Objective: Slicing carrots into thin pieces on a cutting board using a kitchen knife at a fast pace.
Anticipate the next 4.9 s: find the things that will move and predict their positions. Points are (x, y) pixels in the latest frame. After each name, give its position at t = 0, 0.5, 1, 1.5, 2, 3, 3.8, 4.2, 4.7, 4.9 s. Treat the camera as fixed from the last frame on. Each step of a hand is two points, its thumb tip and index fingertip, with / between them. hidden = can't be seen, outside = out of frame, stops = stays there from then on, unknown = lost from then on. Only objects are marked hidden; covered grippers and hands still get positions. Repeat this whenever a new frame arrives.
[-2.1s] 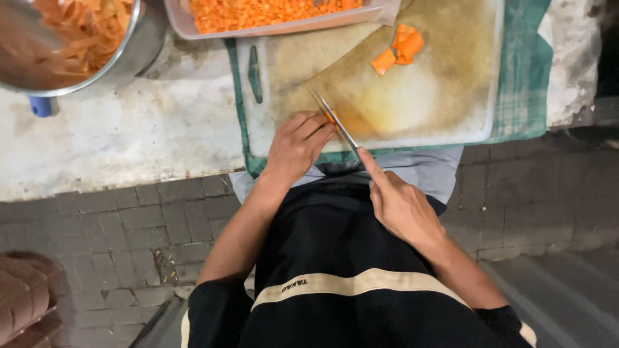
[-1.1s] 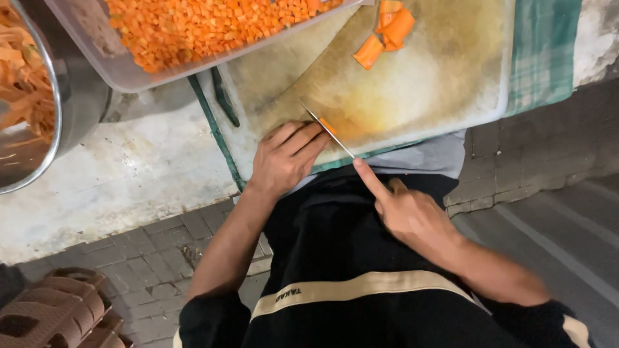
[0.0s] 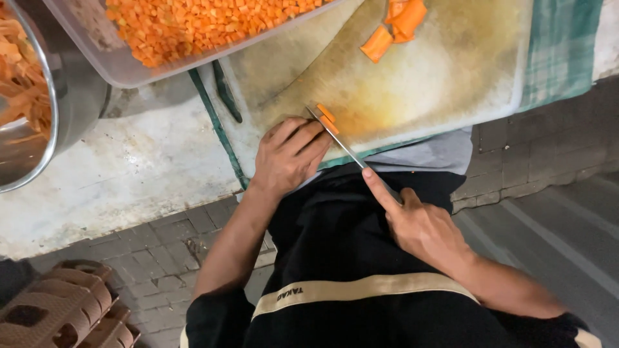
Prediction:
kitchen knife with black handle: (356, 160) (350, 147) (359, 165) (352, 153) (379, 149) (374, 157) (371, 157) (387, 163) (379, 163) (353, 166)
small carrot piece: (325, 121) (323, 124) (326, 128) (325, 122) (323, 130) (333, 133) (334, 141) (332, 151) stops
left hand: (329, 136)/(330, 138) (329, 144)/(331, 144) (329, 146)/(329, 150) (327, 143)/(329, 145) (325, 142)/(318, 130) (335, 140)/(326, 127) (342, 144)/(338, 124) (336, 154)/(333, 144) (333, 156)/(334, 156) (333, 155)/(334, 156)
right hand: (393, 211)/(369, 171) (379, 192)/(359, 154) (391, 213)/(371, 170) (378, 199)/(360, 160) (399, 176)/(382, 134) (403, 201)/(381, 161) (407, 202)/(382, 164) (428, 205)/(399, 170) (417, 205)/(390, 167) (392, 201)/(361, 169)

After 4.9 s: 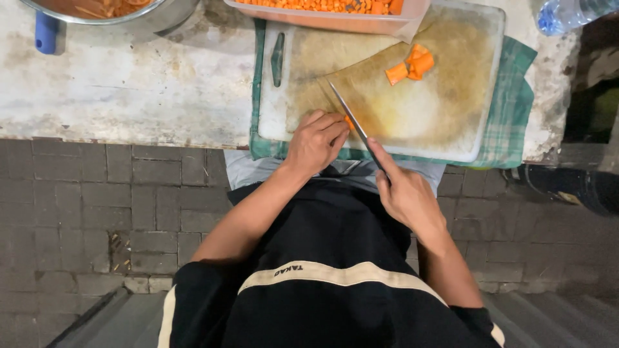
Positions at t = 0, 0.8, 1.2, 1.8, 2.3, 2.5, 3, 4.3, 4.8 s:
kitchen knife with black handle: (364, 137) (354, 120) (345, 122) (339, 118) (347, 113) (356, 115) (350, 125) (464, 153) (394, 102)
left hand: (349, 126)/(351, 127) (346, 127)/(349, 123) (342, 128)/(340, 123) (336, 124)/(337, 122) (339, 130)/(338, 120) (339, 126)/(336, 124) (340, 121)/(340, 121) (342, 124)/(341, 86) (72, 49)/(84, 56)
right hand: (384, 177)/(369, 141) (371, 150)/(358, 113) (361, 155)/(349, 112) (354, 152)/(344, 108) (362, 145)/(354, 105) (375, 153)/(369, 125) (370, 161)/(365, 138) (484, 186)/(489, 170) (416, 120)/(413, 115)

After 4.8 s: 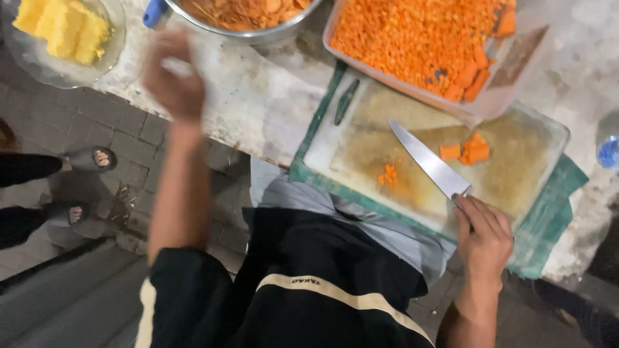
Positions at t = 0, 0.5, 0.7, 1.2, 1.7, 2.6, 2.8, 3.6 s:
left hand: (198, 53)/(200, 57) (248, 77)/(249, 88) (268, 102)/(267, 109) (290, 135)/(284, 141) (306, 143)/(300, 146) (299, 132)/(288, 146) (302, 135)/(288, 148) (302, 129)/(289, 145)
right hand: (462, 205)/(461, 199) (459, 195)/(461, 186) (461, 199)/(461, 188) (464, 202)/(459, 191) stops

